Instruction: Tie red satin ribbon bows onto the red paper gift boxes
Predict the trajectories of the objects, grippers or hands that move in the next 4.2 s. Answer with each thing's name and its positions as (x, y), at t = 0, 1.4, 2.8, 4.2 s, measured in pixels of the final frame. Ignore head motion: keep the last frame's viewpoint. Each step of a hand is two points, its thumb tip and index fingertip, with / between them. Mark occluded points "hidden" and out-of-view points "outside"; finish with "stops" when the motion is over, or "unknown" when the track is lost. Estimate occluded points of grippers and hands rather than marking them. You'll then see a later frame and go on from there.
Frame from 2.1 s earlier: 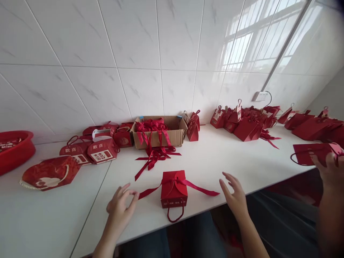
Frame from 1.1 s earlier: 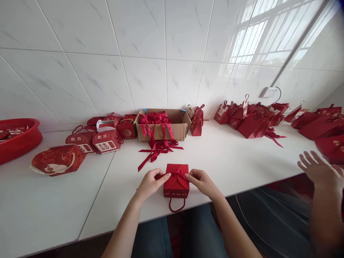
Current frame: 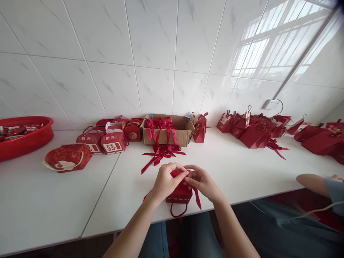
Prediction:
red satin ribbon: (186, 177) (181, 173) (180, 181) (178, 180)
left hand: (187, 171)/(186, 172) (177, 176)/(177, 178) (176, 180)/(178, 181) (175, 178)/(174, 183)
right hand: (186, 177)/(184, 174) (181, 174)/(183, 179) (184, 178)/(180, 182) (192, 175)/(183, 170)

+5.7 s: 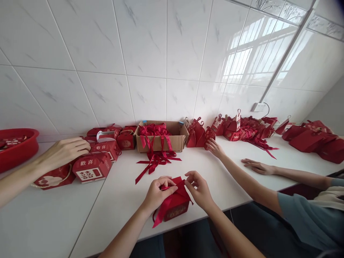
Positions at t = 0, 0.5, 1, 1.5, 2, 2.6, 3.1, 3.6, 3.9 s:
red paper gift box with cord handle: hidden hidden hidden hidden (192, 185) (200, 180) (205, 178) (209, 168) (248, 143)
red satin ribbon: hidden hidden hidden hidden (194, 177) (203, 172) (210, 169) (208, 160) (249, 138)
left hand: (176, 187)/(163, 191) (177, 190)/(164, 192) (179, 191)/(164, 193) (179, 195)/(171, 195) (148, 202)/(153, 191) (145, 204)/(152, 191) (145, 204)/(152, 190) (149, 200)/(151, 190) (150, 199)/(152, 190)
right hand: (186, 182)/(185, 178) (187, 179)/(194, 180) (188, 181)/(198, 184) (193, 224)/(186, 183) (179, 214)/(186, 180) (180, 207)/(181, 185) (181, 213)/(186, 177) (203, 189)/(206, 169) (219, 178)/(221, 171)

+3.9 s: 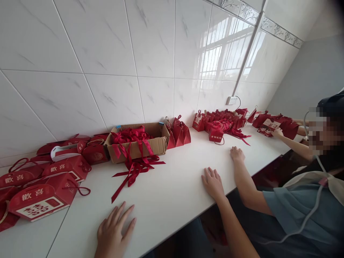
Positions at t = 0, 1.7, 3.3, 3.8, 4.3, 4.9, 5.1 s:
red gift box with white characters: (44, 199) (37, 202) (152, 199) (152, 199) (152, 199) (153, 205) (152, 208)
red satin ribbon: hidden hidden (141, 233) hidden hidden (166, 234) (166, 234)
left hand: (131, 220)/(133, 207) (58, 203)/(3, 214) outside unknown
right hand: (204, 176)/(206, 168) (205, 181)/(206, 174) outside unknown

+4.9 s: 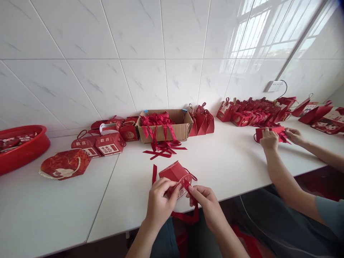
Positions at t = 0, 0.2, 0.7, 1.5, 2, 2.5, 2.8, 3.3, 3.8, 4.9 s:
red gift box with white characters: (176, 179) (176, 181) (177, 183) (175, 188) (174, 187) (174, 190) (175, 191) (176, 189) (176, 189) (178, 191)
red satin ribbon: (188, 204) (189, 204) (189, 208) (183, 199) (188, 188) (177, 193) (179, 194) (161, 176) (189, 194) (181, 180)
left hand: (178, 186)/(178, 188) (179, 189)/(179, 192) (180, 182)/(183, 185) (171, 176)/(174, 174) (162, 175)/(163, 174) (162, 178)/(162, 175) (163, 179)/(162, 177) (141, 176)/(138, 180) (166, 173)/(166, 179) (160, 182)/(156, 188)
right hand: (190, 187)/(187, 201) (188, 188)/(187, 204) (184, 188)/(188, 203) (191, 182)/(190, 186) (220, 174)/(212, 184) (171, 172)/(173, 183) (169, 172)/(168, 180) (197, 174)/(194, 173) (191, 189)/(193, 195) (201, 182)/(198, 186)

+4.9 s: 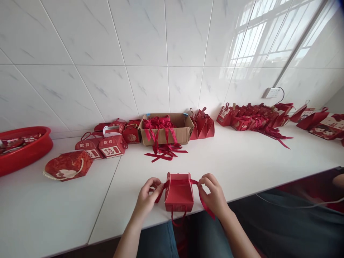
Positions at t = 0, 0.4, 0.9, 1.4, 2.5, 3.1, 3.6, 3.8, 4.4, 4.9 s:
red satin ribbon: (183, 182) (181, 183) (180, 183) (189, 182) (197, 169) (196, 170) (181, 151) (177, 163) (180, 156) (178, 182)
left hand: (163, 184)/(159, 190) (161, 203)/(161, 221) (146, 180)/(149, 174) (144, 166)/(149, 166) (165, 150)/(169, 152) (168, 149)/(172, 161) (185, 159)/(185, 169) (175, 157)/(171, 172) (162, 172)/(164, 157) (140, 203)/(139, 205)
right hand: (202, 185)/(200, 188) (195, 207)/(192, 203) (212, 185)/(208, 178) (216, 165)/(217, 165) (204, 147)/(202, 149) (198, 148)/(194, 151) (189, 151)/(180, 155) (188, 161)/(178, 166) (205, 159)/(197, 159) (223, 184)/(221, 177)

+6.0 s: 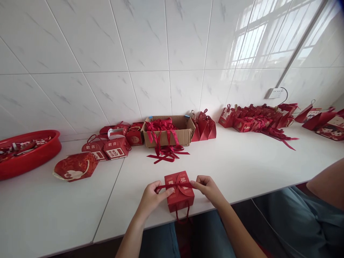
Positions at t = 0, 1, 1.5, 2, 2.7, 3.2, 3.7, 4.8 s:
red gift box with white characters: (179, 191) (181, 196) (179, 195) (180, 200) stops
left hand: (173, 188)/(165, 193) (179, 182)/(180, 182) (169, 186)/(166, 187) (165, 186)/(158, 195) (176, 175)/(178, 169) (178, 187)/(177, 183) stops
right hand: (190, 181)/(202, 189) (187, 185)/(182, 180) (181, 183)/(177, 185) (180, 183)/(178, 185) (179, 182)/(180, 193) (180, 184)/(182, 184) (178, 188)/(174, 186) (185, 186)/(180, 189)

